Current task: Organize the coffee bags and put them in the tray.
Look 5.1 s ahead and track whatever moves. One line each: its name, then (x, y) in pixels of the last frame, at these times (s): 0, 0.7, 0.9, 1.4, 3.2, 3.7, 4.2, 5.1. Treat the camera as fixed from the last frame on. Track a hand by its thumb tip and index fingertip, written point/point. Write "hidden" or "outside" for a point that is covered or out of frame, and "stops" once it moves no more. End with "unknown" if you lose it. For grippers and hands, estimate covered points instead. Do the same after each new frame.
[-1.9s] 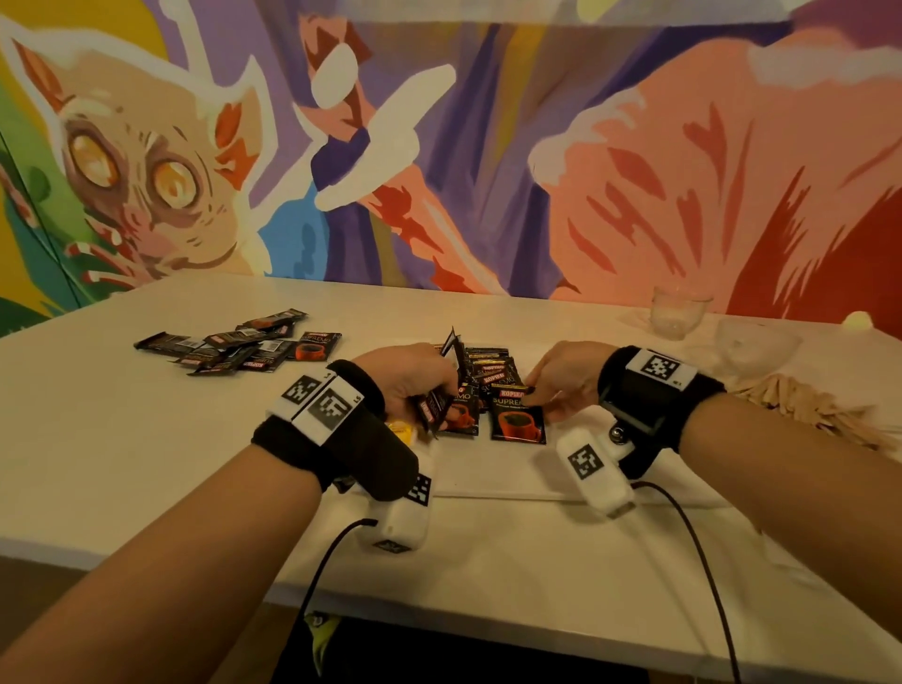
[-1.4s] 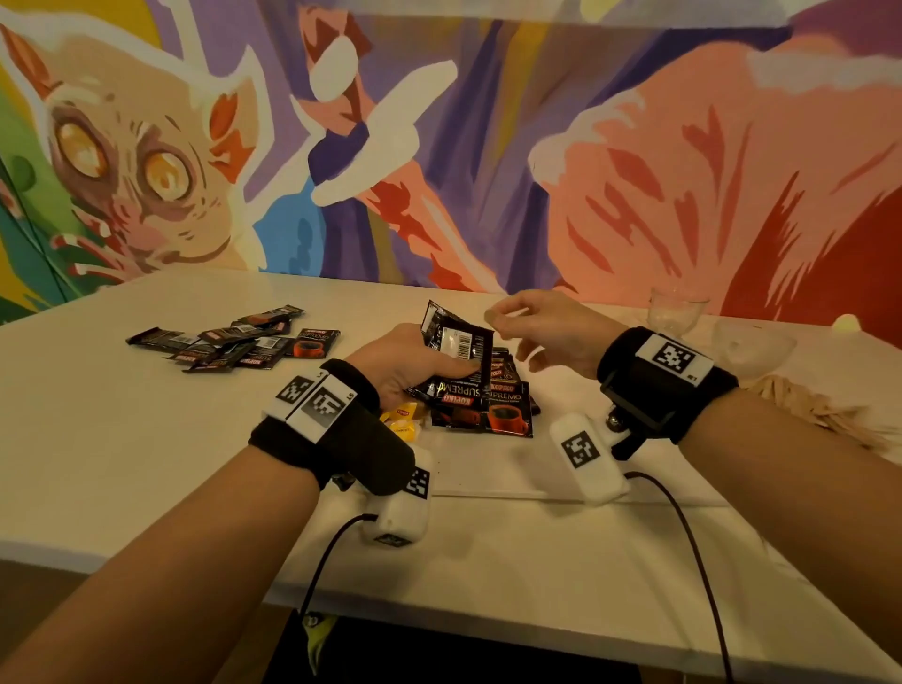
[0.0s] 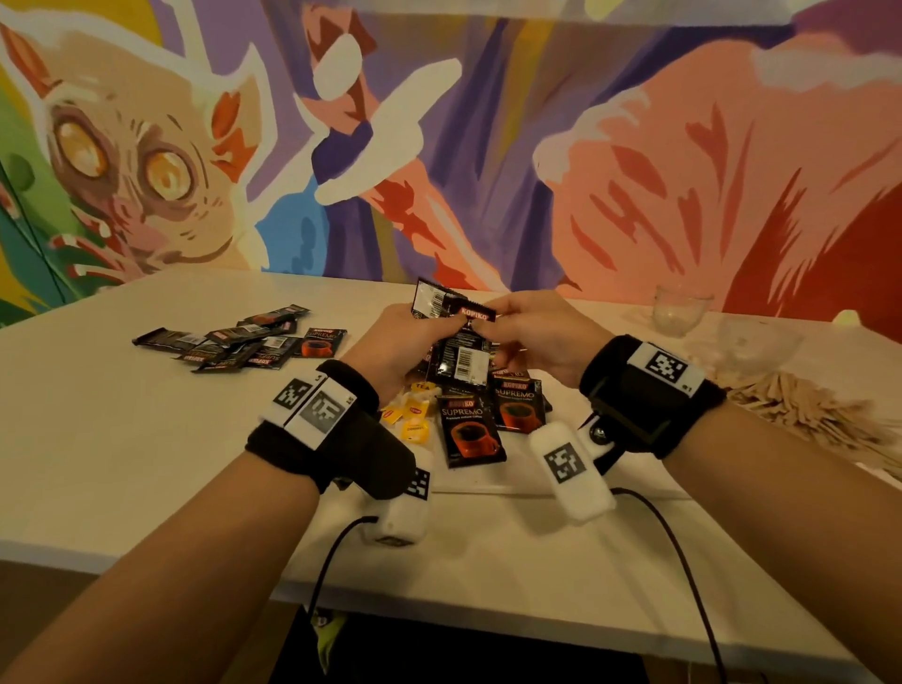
small bunch of black coffee bags: (451, 327) (466, 334) (464, 347) (489, 395) hidden hidden hidden hidden
black Kopiko coffee bag: (464, 358) (514, 365) (528, 406) (527, 445) stops
large bunch of black coffee bags: (242, 341) (242, 341) (242, 341) (242, 341) hidden (260, 358) (272, 364) (270, 319)
left hand: (462, 314)/(463, 320) (506, 358)/(498, 359) (465, 285)/(497, 347) (471, 384)/(494, 343) unknown
right hand: (473, 322)/(470, 321) (533, 344)/(521, 342) (539, 377)/(525, 371) (505, 374)/(487, 368) unknown

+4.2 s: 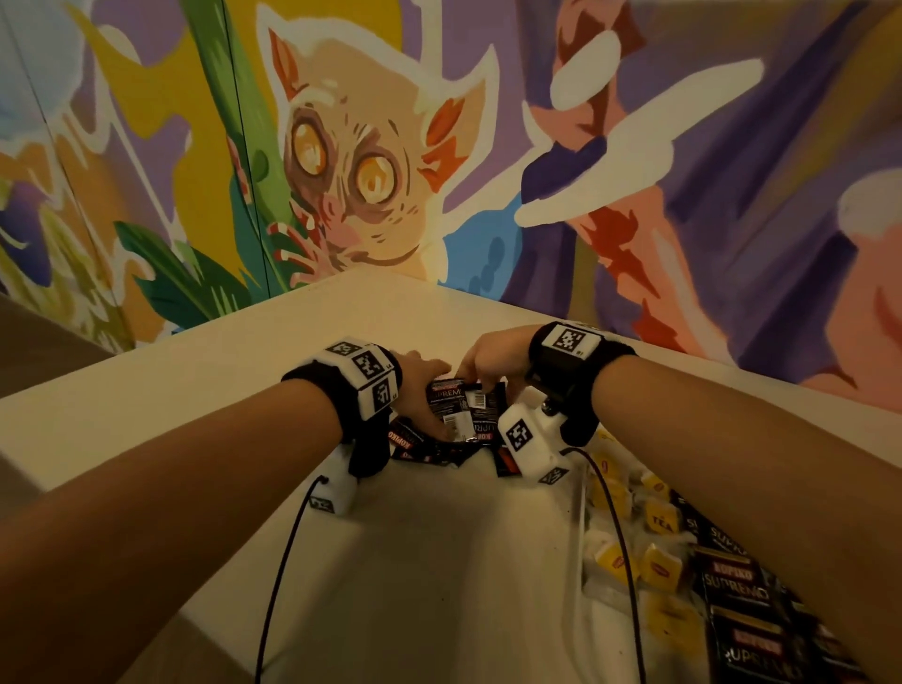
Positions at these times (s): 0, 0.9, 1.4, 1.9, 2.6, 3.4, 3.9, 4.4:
large bunch of black coffee bags: (457, 419) (480, 385) (598, 348) (586, 366) (579, 383) outside (821, 683) outside
black Kopiko coffee bag: hidden hidden (492, 428) (492, 428) (516, 329) (754, 528) (653, 509) (754, 532)
black Kopiko coffee bag: hidden hidden hidden hidden hidden (868, 594) outside outside
black Kopiko coffee bag: hidden hidden hidden hidden hidden hidden (713, 501) (843, 578)
left hand: (454, 432)/(449, 363) (468, 417)/(462, 371) (567, 342)/(554, 309) (489, 267)/(564, 323) (512, 342)/(536, 345) (796, 515)/(822, 518) (712, 489)/(724, 485) (824, 559)/(839, 542)
right hand: (491, 387)/(467, 390) (489, 382)/(472, 370) (586, 314)/(573, 299) (555, 359)/(551, 337) (563, 372)/(554, 350) (807, 524)/(842, 498) outside (847, 601)/(823, 564)

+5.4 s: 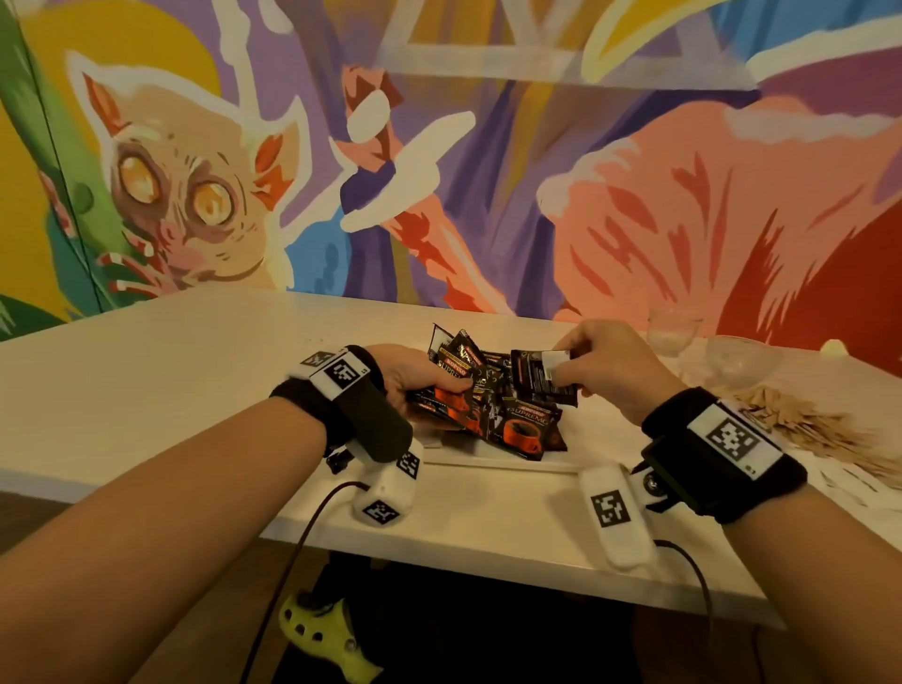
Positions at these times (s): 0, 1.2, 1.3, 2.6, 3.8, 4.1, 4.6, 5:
large bunch of black coffee bags: (468, 385) (462, 311) (470, 317) (486, 326) (475, 332) (479, 337) (452, 321) (452, 321)
black Kopiko coffee bag: (440, 340) (424, 283) (430, 287) (466, 290) (458, 294) (469, 296) (431, 298) (440, 290)
black Kopiko coffee bag: hidden (488, 317) (497, 321) (544, 432) stops
left hand: (467, 394)/(465, 401) (482, 300)/(493, 305) (490, 318)/(499, 312) (505, 331)/(498, 335) (496, 303)/(505, 337) (498, 305)/(510, 345) (473, 354)/(473, 356) (477, 348)/(474, 339)
right hand: (553, 373)/(555, 363) (504, 340)/(504, 325) (518, 346)/(509, 330) (551, 385)/(557, 386) (489, 367)/(494, 365) (484, 368)/(490, 346) (521, 359)/(492, 350) (501, 378)/(511, 336)

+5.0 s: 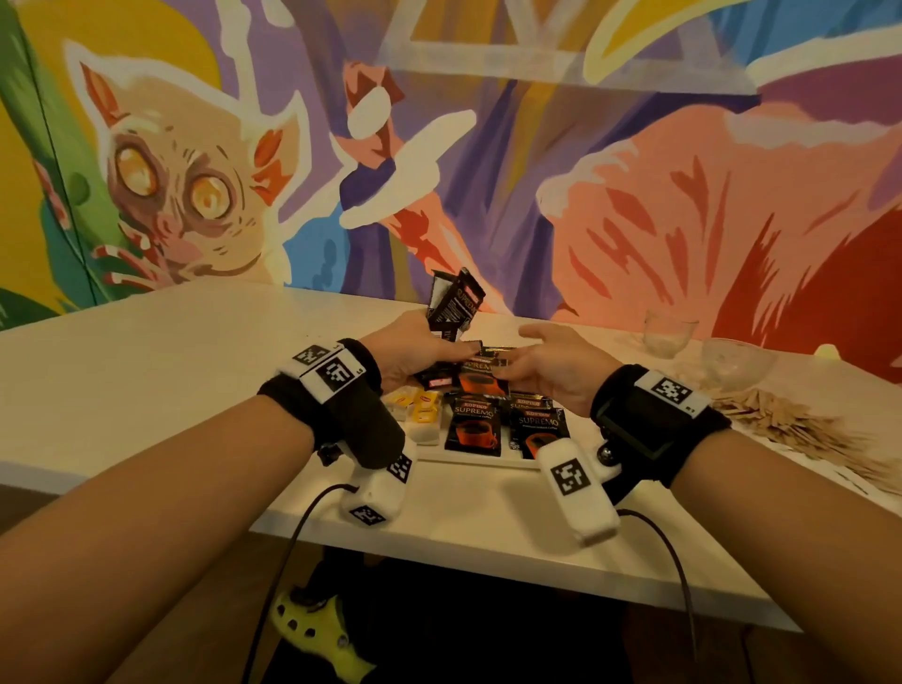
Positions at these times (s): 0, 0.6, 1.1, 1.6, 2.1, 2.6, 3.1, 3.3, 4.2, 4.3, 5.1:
large bunch of black coffee bags: (451, 319) (453, 308) (455, 300) (466, 290) (480, 345) (512, 370) (505, 326) (469, 306) (449, 326) (440, 332) hidden
black Kopiko coffee bag: (440, 288) hidden hidden (445, 275) (473, 313) (509, 333) (481, 302) (466, 296) (448, 320) (440, 332) hidden
black Kopiko coffee bag: (485, 372) (485, 419) (479, 428) (479, 428) (479, 428) (479, 428) (479, 428) (479, 428) hidden hidden hidden
black Kopiko coffee bag: hidden hidden hidden (489, 345) (559, 346) (565, 403) (522, 405) (522, 405) hidden hidden hidden
black Kopiko coffee bag: hidden hidden hidden hidden hidden hidden (515, 339) (510, 323) (484, 422) (477, 427) (479, 431)
left hand: (476, 346)/(473, 338) (464, 401)/(451, 361) (446, 311)/(439, 329) (482, 299)/(487, 310) (486, 339)/(506, 365) (515, 369)/(524, 388) (514, 347)/(520, 346) (492, 294)/(517, 329) (472, 305)/(471, 357) (450, 271)/(468, 344) (487, 405)/(441, 374)
right hand: (499, 377)/(509, 335) (513, 409)/(496, 392) (507, 392)/(493, 373) (483, 347)/(480, 330) (574, 361)/(557, 338) (585, 402)/(578, 392) (537, 334)/(536, 343) (534, 335)/(542, 329) (481, 381)/(480, 366) (487, 355)/(488, 353) (561, 444)/(564, 435)

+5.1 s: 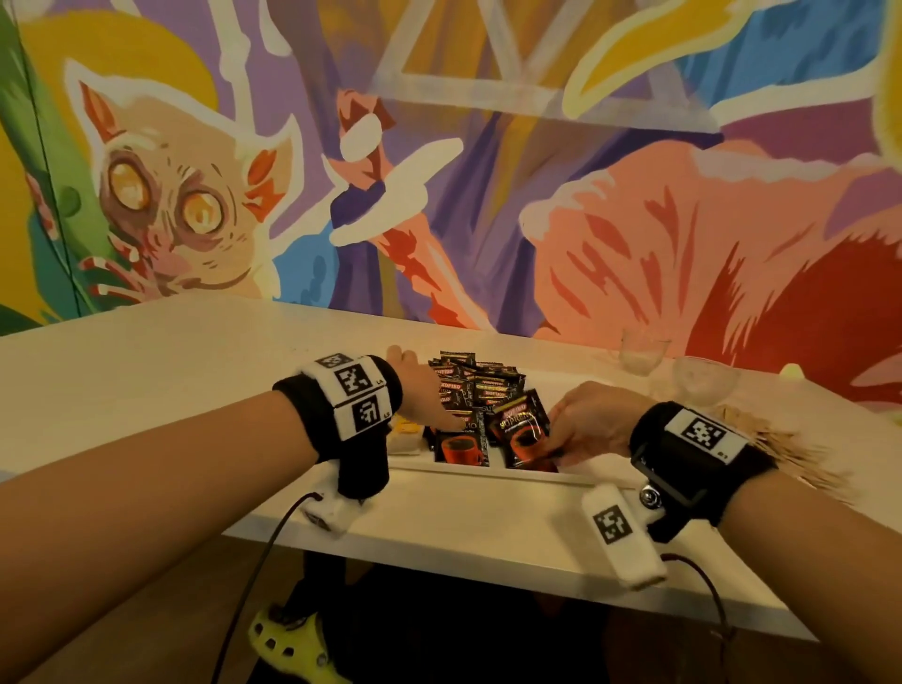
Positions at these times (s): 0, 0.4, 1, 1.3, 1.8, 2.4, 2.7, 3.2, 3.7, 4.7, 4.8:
black Kopiko coffee bag: (521, 429) (518, 444) (501, 443) stops
left hand: (466, 417)/(424, 387) (475, 438)/(426, 422) (443, 386)/(430, 397) (435, 320)/(431, 342) (446, 322)/(443, 354) (451, 326)/(440, 338) (464, 355)/(437, 362) (443, 341)/(432, 352) (445, 381)/(431, 384) (446, 403)/(448, 391) (447, 400)/(447, 393)
right hand: (536, 455)/(539, 445) (509, 437)/(537, 444) (523, 431)/(522, 419) (540, 376)/(543, 375) (513, 377)/(503, 379) (496, 348)/(506, 359) (477, 367)/(493, 381) (500, 356)/(504, 362) (505, 388)/(504, 393) (506, 412)/(506, 420) (510, 417)/(509, 422)

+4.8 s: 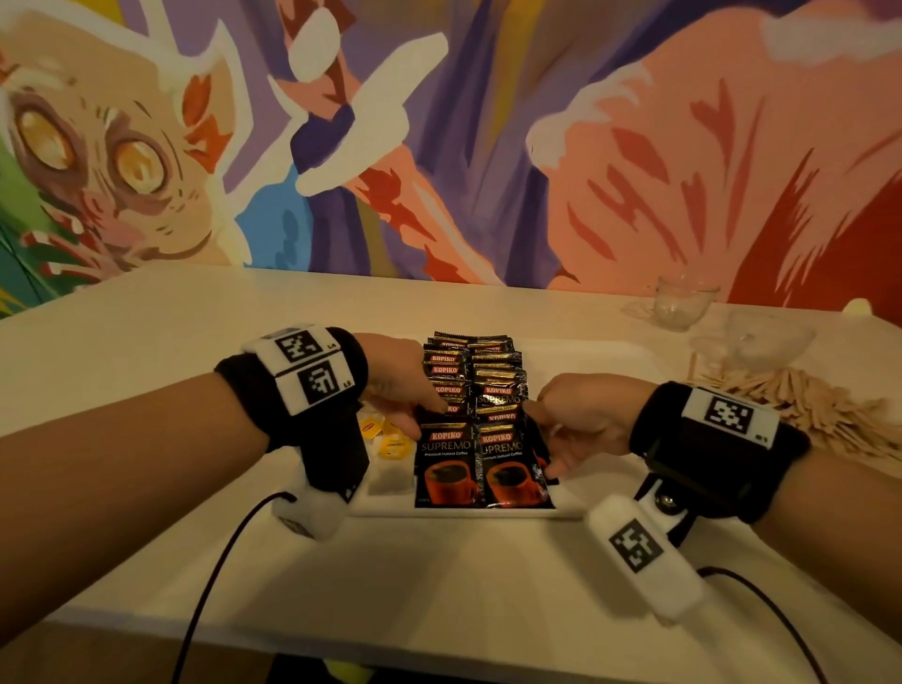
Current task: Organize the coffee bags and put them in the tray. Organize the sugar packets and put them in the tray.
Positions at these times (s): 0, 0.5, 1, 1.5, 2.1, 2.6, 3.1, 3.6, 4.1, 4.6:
bunch of white sugar packets: hidden hidden (873, 516) (885, 542) (869, 523) outside (829, 272) (596, 225) (539, 271) (492, 262)
white sugar packet: hidden hidden hidden hidden hidden outside outside (650, 192) (579, 227) (581, 282)
left hand: (446, 409)/(444, 402) (479, 315)/(495, 312) (725, 382)/(725, 387) (882, 568)/(793, 478) (860, 528)/(828, 490) (821, 373)/(804, 370) (827, 304)/(726, 269) (589, 217)/(563, 189) (549, 245)/(542, 223) (499, 248)/(485, 233)
right hand: (526, 423)/(527, 435) (545, 419)/(539, 428) (859, 359)/(842, 367) (854, 528)/(852, 522) (809, 498)/(782, 464) (886, 381)/(875, 357) (809, 254)/(797, 249) (595, 223)/(575, 225) (555, 252)/(540, 234) (579, 296)/(583, 287)

